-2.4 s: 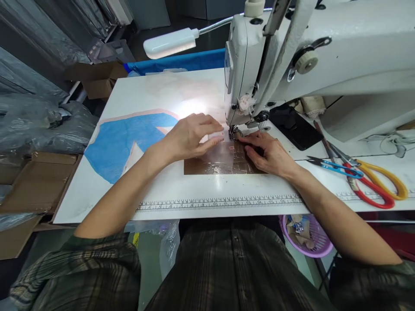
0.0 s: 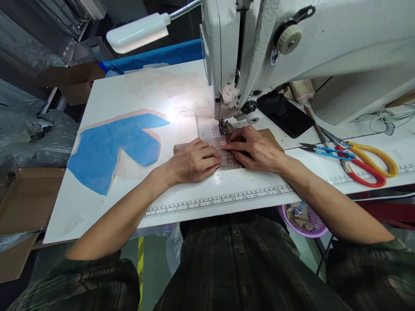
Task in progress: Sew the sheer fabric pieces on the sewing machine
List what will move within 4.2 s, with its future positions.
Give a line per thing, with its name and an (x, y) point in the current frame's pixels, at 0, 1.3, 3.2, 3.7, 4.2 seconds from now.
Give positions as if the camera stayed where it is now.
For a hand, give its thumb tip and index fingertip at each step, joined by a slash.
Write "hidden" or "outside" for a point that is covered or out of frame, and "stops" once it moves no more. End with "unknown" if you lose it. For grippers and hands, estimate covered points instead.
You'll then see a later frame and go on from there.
sheer pale pink fabric piece: (211, 138) (202, 126) (196, 108) (189, 104) (188, 98)
left hand: (219, 164)/(220, 165) (216, 164)/(222, 146) (215, 140)/(216, 124) (195, 82)/(195, 89) (189, 97)/(189, 100)
right hand: (232, 152)/(221, 148) (231, 151)/(220, 144) (251, 125)/(247, 125) unknown

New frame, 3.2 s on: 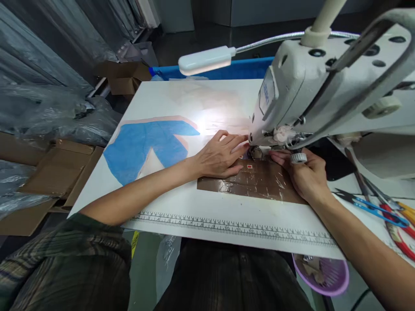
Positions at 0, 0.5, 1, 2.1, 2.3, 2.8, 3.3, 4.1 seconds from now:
blue fabric piece: (144, 144) (144, 144) (144, 144) (144, 144) (153, 144) (156, 142) (150, 146) (147, 158)
sheer pale pink fabric piece: (232, 128) (221, 118) (223, 114) (208, 98) stops
left hand: (242, 162)/(247, 146) (233, 101)/(230, 106) (224, 114)/(222, 116) (168, 112)/(167, 105) (136, 134)/(135, 130) (128, 135)/(130, 132) (117, 136)/(121, 134) (132, 154)/(127, 136)

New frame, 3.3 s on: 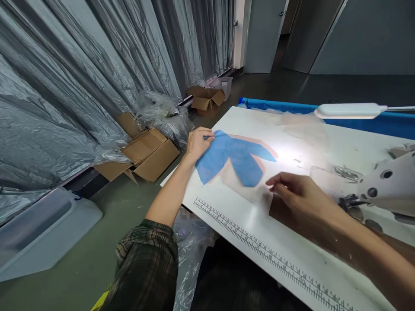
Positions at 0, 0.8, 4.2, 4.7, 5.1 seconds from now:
blue fabric piece: (228, 154) (228, 163) outside stops
left hand: (213, 138)/(215, 138) (230, 156)/(230, 142) unknown
right hand: (272, 186)/(273, 185) (237, 152)/(235, 152) outside unknown

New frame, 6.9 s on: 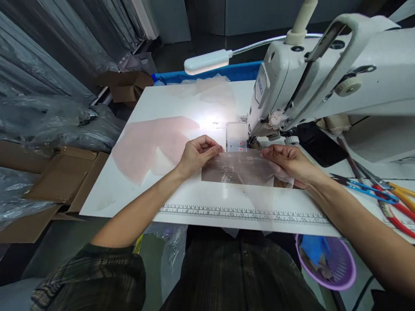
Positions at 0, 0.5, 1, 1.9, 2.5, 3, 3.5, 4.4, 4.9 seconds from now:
sheer pale pink fabric piece: (246, 183) (238, 175) (241, 179) (235, 179) (233, 176) (235, 174) (237, 175) (237, 172) (237, 170)
left hand: (226, 148)/(218, 151) (219, 137)/(211, 147) (230, 165)/(230, 156) (230, 165)/(223, 146) (223, 160)/(217, 142) (236, 202)/(238, 200) (232, 194)/(236, 199) (231, 193)/(230, 196) (232, 196)/(233, 200)
right hand: (262, 150)/(263, 159) (261, 147)/(263, 158) (258, 156)/(265, 156) (254, 171)/(240, 164) (256, 167)/(243, 160) (256, 165)/(244, 156) (257, 169)/(245, 161) (261, 168)/(247, 159) (261, 168)/(246, 162)

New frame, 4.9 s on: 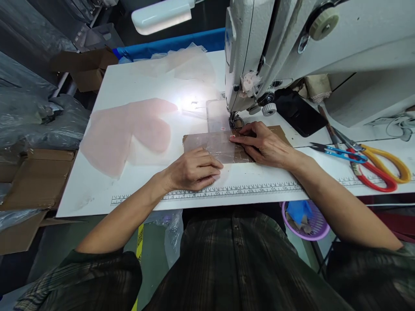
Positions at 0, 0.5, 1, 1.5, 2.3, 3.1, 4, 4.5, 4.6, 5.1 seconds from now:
sheer pale pink fabric piece: (219, 151) (219, 151) (219, 150) (219, 153) (219, 149) (219, 146) (219, 142) (220, 136) (220, 134) (218, 129)
left hand: (216, 177)/(218, 180) (216, 177)/(217, 181) (218, 177)/(218, 177) (228, 141)/(227, 133) (224, 138)/(229, 124) (224, 139)/(230, 123) (224, 150)/(229, 140) (228, 150)/(228, 150) (229, 154)/(227, 149) (227, 152)/(226, 154)
right hand: (244, 146)/(229, 141) (250, 144)/(233, 140) (245, 154)/(230, 153) (244, 154)/(229, 154) (244, 149)/(229, 144) (244, 149)/(229, 145) (243, 148)/(229, 142) (242, 147)/(229, 139) stops

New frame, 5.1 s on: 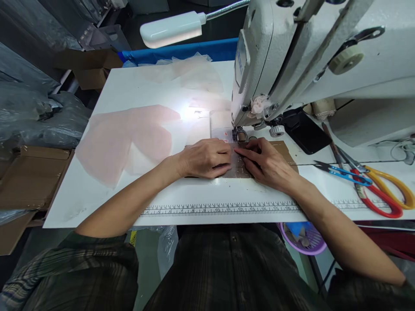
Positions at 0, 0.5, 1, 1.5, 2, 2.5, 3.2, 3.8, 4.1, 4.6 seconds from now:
sheer pale pink fabric piece: (222, 142) (220, 137) (220, 136) (221, 138) (221, 139) (220, 139) (220, 139) (221, 136) (219, 135) (219, 132)
left hand: (229, 166)/(228, 167) (231, 163)/(229, 166) (233, 159)/(231, 161) (232, 162)/(231, 163) (231, 164)/(231, 164) (231, 164)/(225, 166) (230, 162)/(230, 164) (229, 165)/(231, 164) (227, 165)/(231, 159) (227, 164)/(234, 150)
right hand: (245, 161)/(234, 151) (247, 158)/(237, 148) (238, 160)/(236, 161) (249, 149)/(238, 145) (247, 153)/(234, 147) (247, 156)/(233, 152) (248, 155)/(234, 149) (246, 158)/(234, 151) stops

